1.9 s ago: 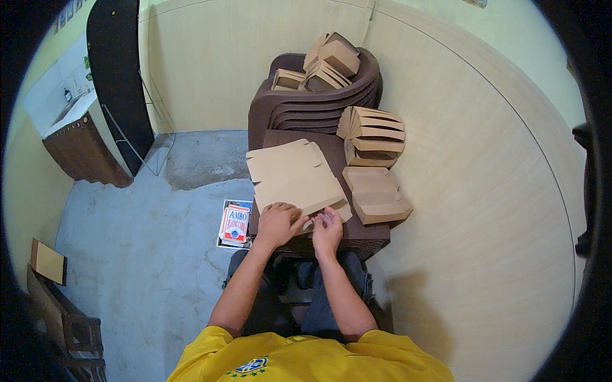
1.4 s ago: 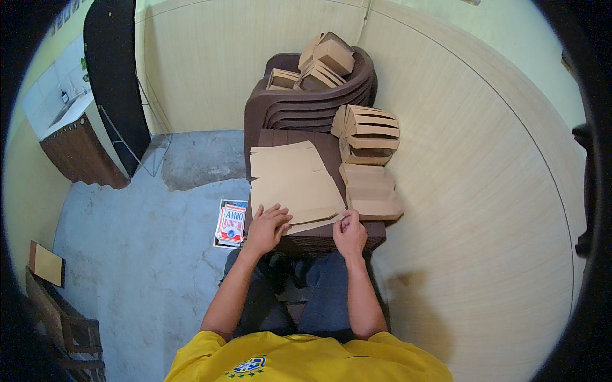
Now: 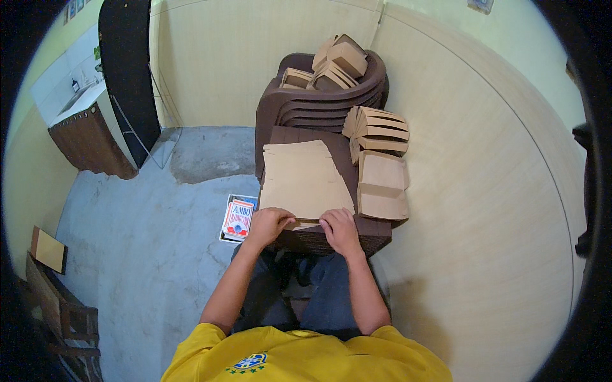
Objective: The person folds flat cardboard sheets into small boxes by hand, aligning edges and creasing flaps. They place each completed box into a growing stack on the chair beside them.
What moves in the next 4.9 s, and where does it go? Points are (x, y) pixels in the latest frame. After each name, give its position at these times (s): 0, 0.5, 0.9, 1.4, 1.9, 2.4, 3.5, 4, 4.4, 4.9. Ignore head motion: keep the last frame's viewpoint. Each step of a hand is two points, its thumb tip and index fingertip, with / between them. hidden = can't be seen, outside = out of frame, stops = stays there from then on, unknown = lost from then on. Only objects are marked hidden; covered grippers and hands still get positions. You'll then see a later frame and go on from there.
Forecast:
flat brown cardboard box blank: (304, 181) (305, 182) (288, 179) (298, 199) (301, 198) (296, 200) (295, 197) (313, 192) (308, 188) (276, 197)
left hand: (293, 221)/(291, 217) (286, 211)/(281, 190) (297, 221)/(293, 214) (302, 211)/(308, 197) (308, 204)/(307, 188) (295, 196)/(295, 182) (284, 177)/(277, 168) (298, 199)/(305, 186) (298, 197)/(301, 185) (294, 180)/(293, 167)
right hand: (320, 221)/(322, 218) (324, 210)/(336, 197) (330, 204)/(356, 192) (357, 193)/(339, 194) (341, 200)/(324, 187) (288, 226)/(310, 202) (297, 240)/(311, 196) (360, 196)/(341, 187) (339, 202)/(325, 191) (276, 239)/(293, 199)

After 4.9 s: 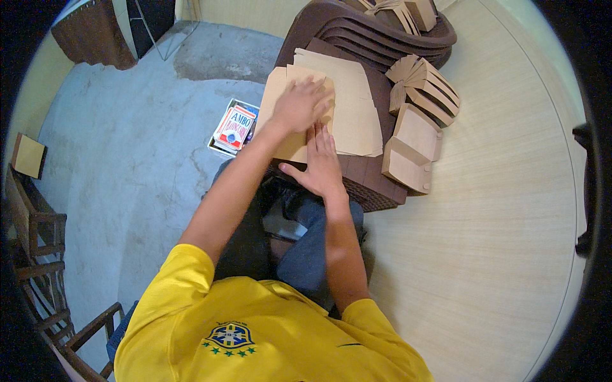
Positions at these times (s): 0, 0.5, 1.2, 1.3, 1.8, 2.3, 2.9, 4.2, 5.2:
flat brown cardboard box blank: (295, 115) (298, 119) (301, 118) (305, 114) (345, 118) (331, 111) (328, 102) (320, 91) (322, 102)
left hand: (322, 102)/(325, 87) (318, 116)/(325, 100) (273, 99)/(262, 100) (281, 89)/(272, 92) (311, 129)/(315, 117) (288, 146)/(295, 130) (310, 144)/(305, 140) (293, 136)/(298, 122) (337, 137)/(335, 115)
right hand: (280, 165)/(314, 123) (310, 109)/(335, 98) (306, 164)/(330, 137) (311, 162)/(332, 139) (376, 145)/(360, 130) (361, 123)/(376, 121) (331, 153)/(332, 147) (350, 131)/(357, 119) (350, 147)/(359, 150)

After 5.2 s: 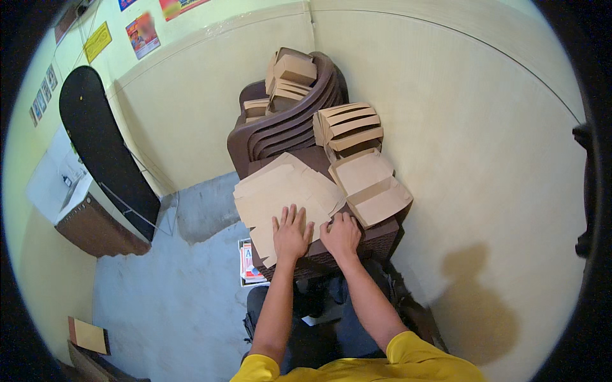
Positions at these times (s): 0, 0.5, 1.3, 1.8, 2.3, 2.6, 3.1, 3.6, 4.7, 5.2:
flat brown cardboard box blank: (283, 208) (282, 208) (278, 202) stops
left hand: (312, 223)/(301, 208) (313, 226)/(302, 212) (306, 211)/(296, 201) (310, 212)/(297, 201) (307, 209)/(295, 201) (299, 201)/(289, 200) (310, 212)/(290, 200) (307, 213)/(289, 198) (303, 205)/(297, 191) (304, 204)/(296, 195)
right hand: (327, 223)/(336, 219) (325, 225)/(331, 216) (319, 225)/(315, 200) (314, 209)/(320, 191) (311, 191)/(321, 186) (307, 201)/(321, 193) (309, 198)/(319, 186) (308, 200)/(313, 187) (304, 212)/(314, 186) (312, 184)/(307, 181)

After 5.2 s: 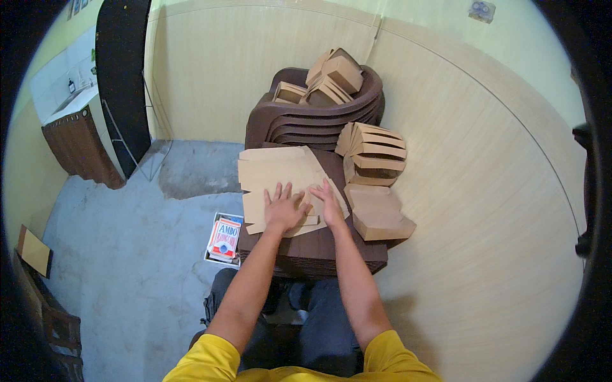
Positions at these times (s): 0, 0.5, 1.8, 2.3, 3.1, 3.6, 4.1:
flat brown cardboard box blank: (279, 189) (275, 203) (276, 208) (279, 213) stops
left hand: (305, 203)/(299, 192) (303, 209)/(300, 196) (299, 212)/(297, 205) (309, 208)/(300, 188) stops
right hand: (321, 188)/(315, 182) (319, 203)/(325, 199) (293, 207)/(311, 193) (311, 190)/(322, 195) (297, 203)/(305, 193) (290, 184)/(304, 179) (297, 182)/(306, 180)

